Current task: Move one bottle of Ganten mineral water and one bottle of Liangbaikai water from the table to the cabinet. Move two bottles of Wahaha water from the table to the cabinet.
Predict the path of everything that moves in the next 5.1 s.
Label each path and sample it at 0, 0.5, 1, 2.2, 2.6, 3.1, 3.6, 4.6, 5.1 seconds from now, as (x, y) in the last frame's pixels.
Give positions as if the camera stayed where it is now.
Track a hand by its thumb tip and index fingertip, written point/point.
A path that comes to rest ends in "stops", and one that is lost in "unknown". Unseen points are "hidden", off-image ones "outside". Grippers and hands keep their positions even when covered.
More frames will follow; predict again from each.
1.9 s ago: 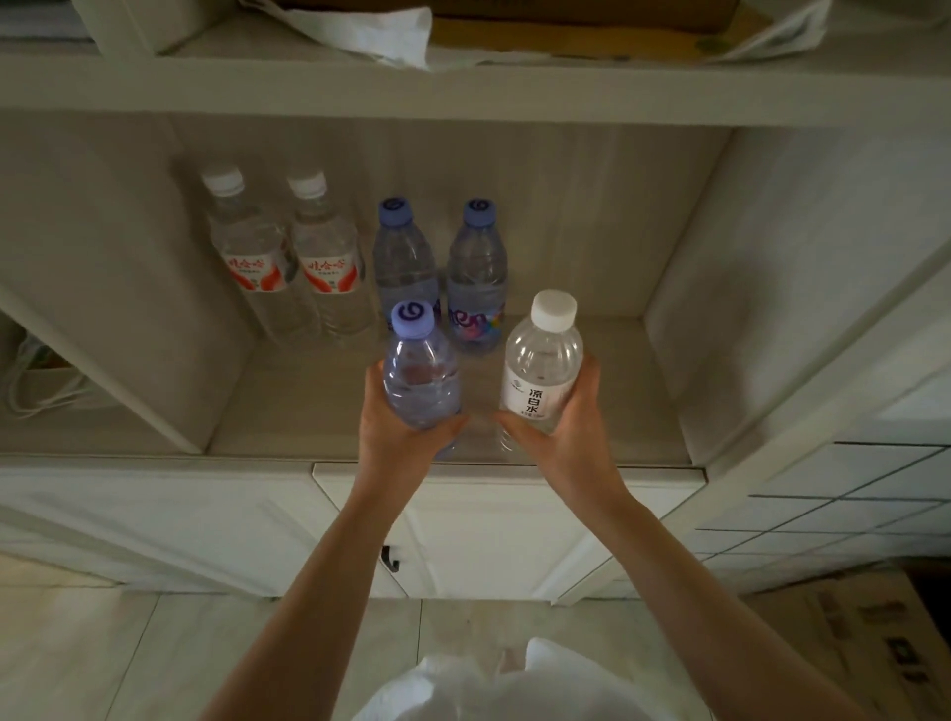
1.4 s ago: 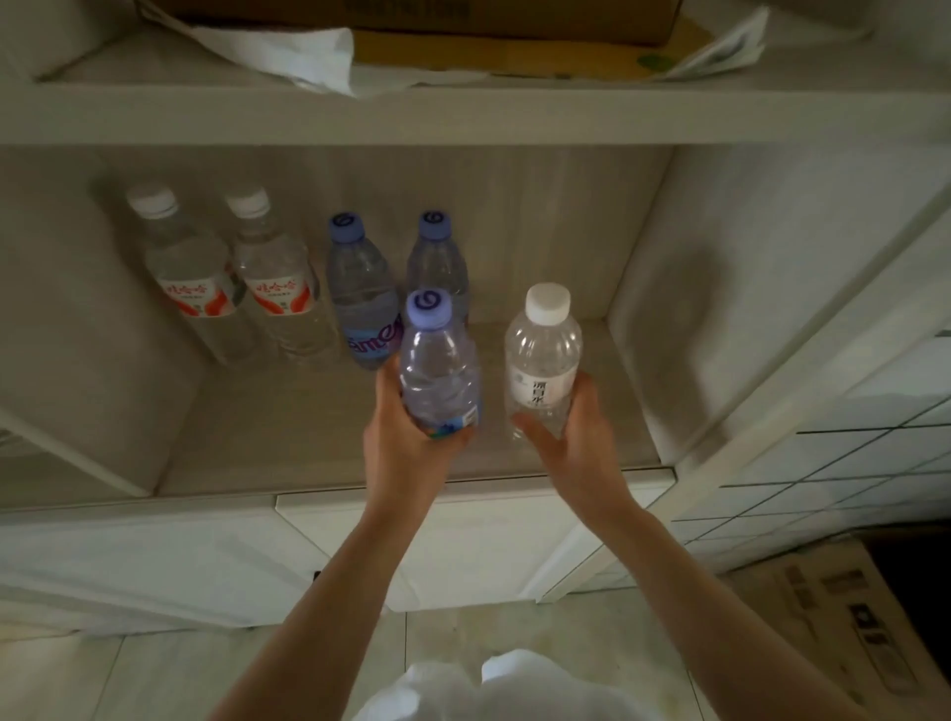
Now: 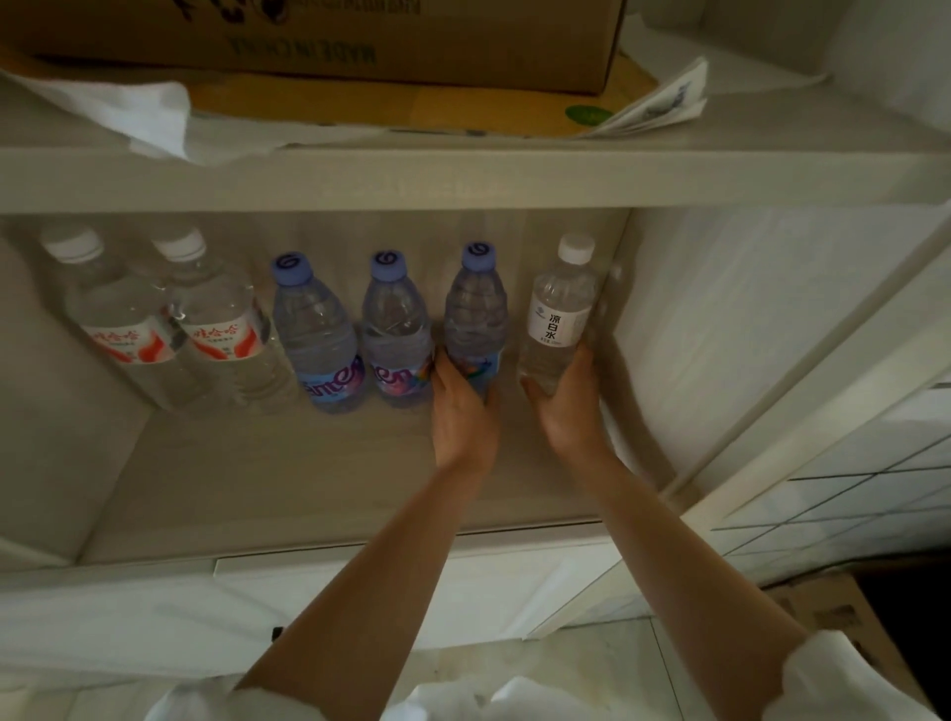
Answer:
blue Ganten water bottle: (475, 320) (465, 336) (465, 336) hidden hidden hidden hidden hidden hidden
left hand: (493, 386)/(438, 343) (416, 499)/(414, 466) outside unknown
right hand: (520, 378)/(567, 338) (480, 476)/(507, 431) outside/(218, 677) unknown

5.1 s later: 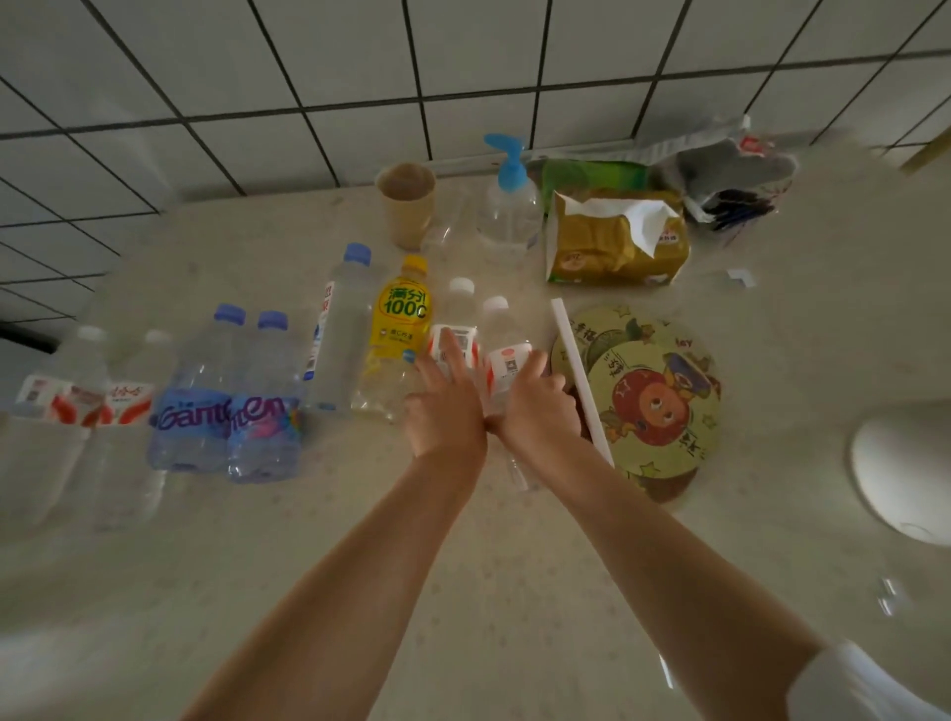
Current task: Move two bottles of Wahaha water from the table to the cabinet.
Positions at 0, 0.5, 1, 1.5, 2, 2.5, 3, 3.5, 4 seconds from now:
red-label Wahaha water bottle: (455, 354) (451, 408) (391, 700) outside outside hidden hidden hidden hidden
red-label Wahaha water bottle: (510, 384) (524, 423) outside outside outside hidden hidden hidden hidden
left hand: (461, 385)/(449, 331) (470, 445)/(404, 359) outside/(407, 665) outside outside unknown
right hand: (481, 398)/(537, 355) (499, 453)/(543, 399) outside/(564, 707) outside outside unknown

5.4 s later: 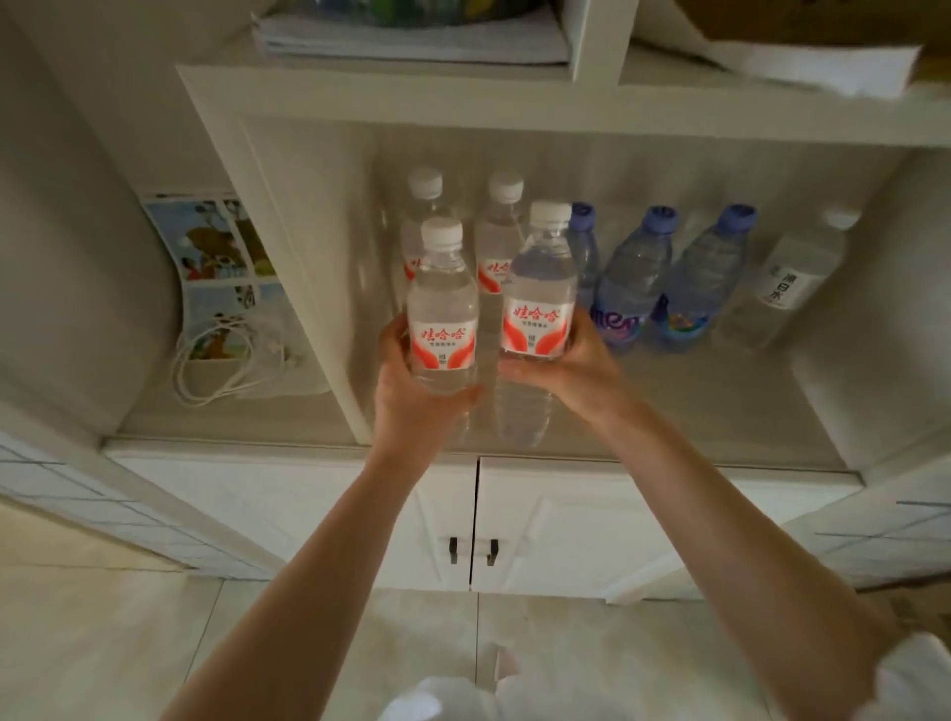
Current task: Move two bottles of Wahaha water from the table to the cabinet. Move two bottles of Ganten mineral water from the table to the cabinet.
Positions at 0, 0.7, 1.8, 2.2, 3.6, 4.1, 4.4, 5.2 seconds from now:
red-label Wahaha water bottle: (443, 327) (434, 341) (424, 296) (426, 297) hidden hidden hidden hidden
red-label Wahaha water bottle: (535, 320) (534, 340) (497, 299) (498, 300) hidden hidden hidden hidden
left hand: (494, 385)/(421, 319) (481, 389)/(417, 342) (460, 350)/(396, 312) (453, 359)/(404, 328) outside unknown
right hand: (492, 369)/(523, 313) (498, 396)/(525, 331) (463, 350)/(499, 312) (475, 367)/(500, 334) outside unknown

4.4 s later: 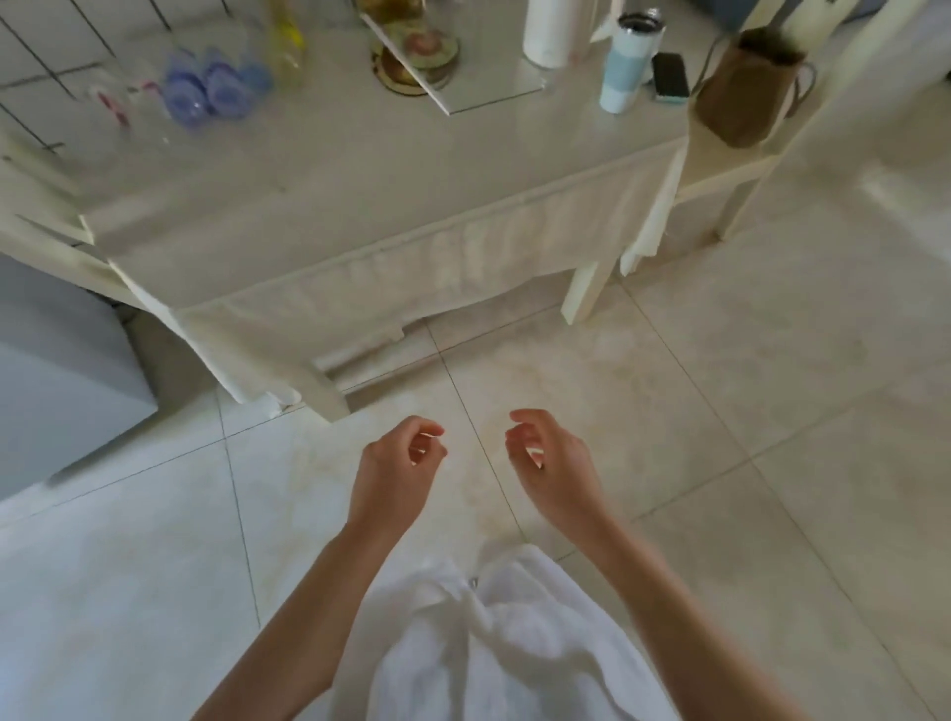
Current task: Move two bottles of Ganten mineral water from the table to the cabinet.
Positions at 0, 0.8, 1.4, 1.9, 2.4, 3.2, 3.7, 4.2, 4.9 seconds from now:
blue Ganten water bottle: (183, 89) (183, 89) (183, 89) (183, 89) (184, 77) (195, 90) (227, 139) (240, 164) (263, 158)
blue Ganten water bottle: (224, 85) (224, 85) (224, 85) (224, 85) (220, 80) (227, 93) (264, 127) (295, 144) (328, 180)
left hand: (433, 440)/(445, 437) (362, 243)/(367, 238) (227, 160)/(230, 155) (169, 88)/(169, 87) (186, 73)/(164, 69) (207, 88)/(173, 77) (238, 128)/(196, 123) (251, 129)/(241, 161) (263, 131)/(258, 148)
right hand: (513, 441)/(511, 417) (405, 205)/(400, 203) (282, 137)/(283, 137) (232, 60)/(241, 63) (201, 51)/(218, 49) (207, 71)/(222, 50) (238, 101)/(252, 83) (254, 109)/(289, 116) (289, 153)/(325, 144)

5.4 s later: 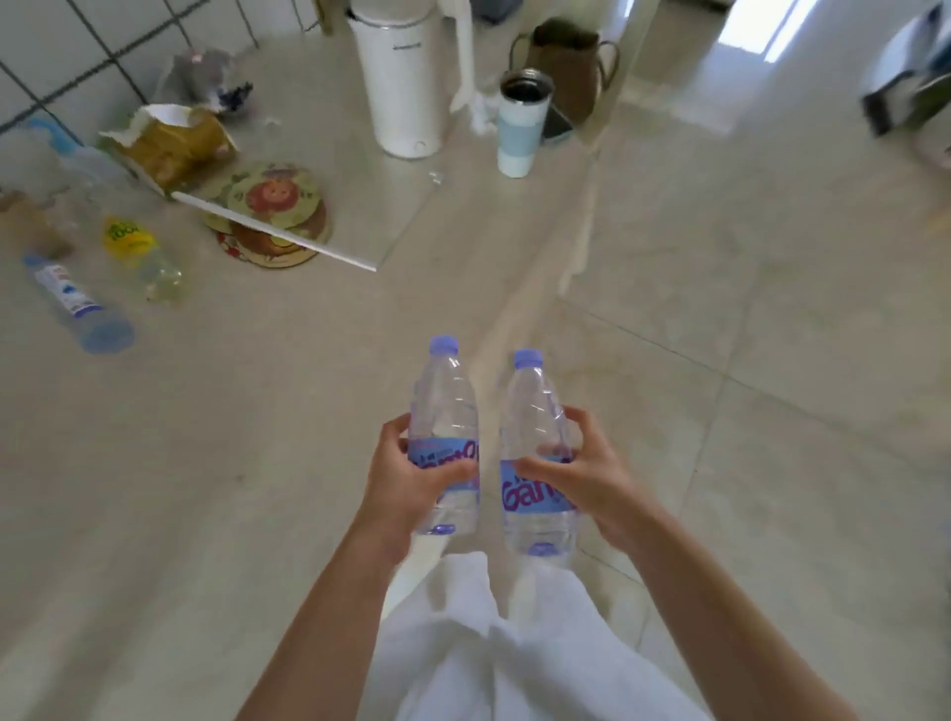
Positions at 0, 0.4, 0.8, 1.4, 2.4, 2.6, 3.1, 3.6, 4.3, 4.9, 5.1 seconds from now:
blue Ganten water bottle: (444, 439) (753, 502) outside outside outside outside hidden hidden hidden hidden hidden
blue Ganten water bottle: (535, 455) (861, 559) outside outside outside hidden hidden hidden hidden hidden hidden
left hand: (478, 472)/(429, 420) (782, 552)/(726, 468) outside outside outside outside unknown
right hand: (510, 471)/(541, 416) (831, 560)/(867, 522) outside outside outside unknown

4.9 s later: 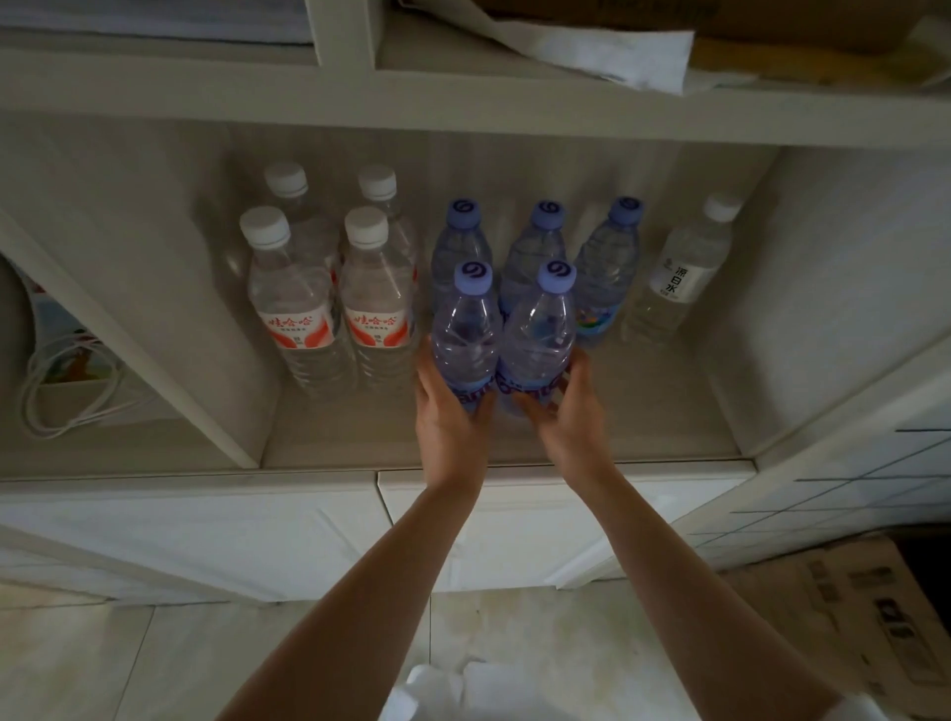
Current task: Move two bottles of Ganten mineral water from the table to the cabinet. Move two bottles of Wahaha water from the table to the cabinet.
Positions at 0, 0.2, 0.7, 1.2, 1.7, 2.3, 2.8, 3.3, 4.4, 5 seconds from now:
left hand: (498, 387)/(431, 337) (494, 374)/(426, 328) (496, 370)/(425, 338) (453, 430)/(443, 391) (366, 567)/(373, 535) outside unknown
right hand: (509, 393)/(553, 343) (512, 388)/(558, 337) (509, 383)/(559, 336) (509, 435)/(535, 402) (435, 540)/(433, 501) outside unknown

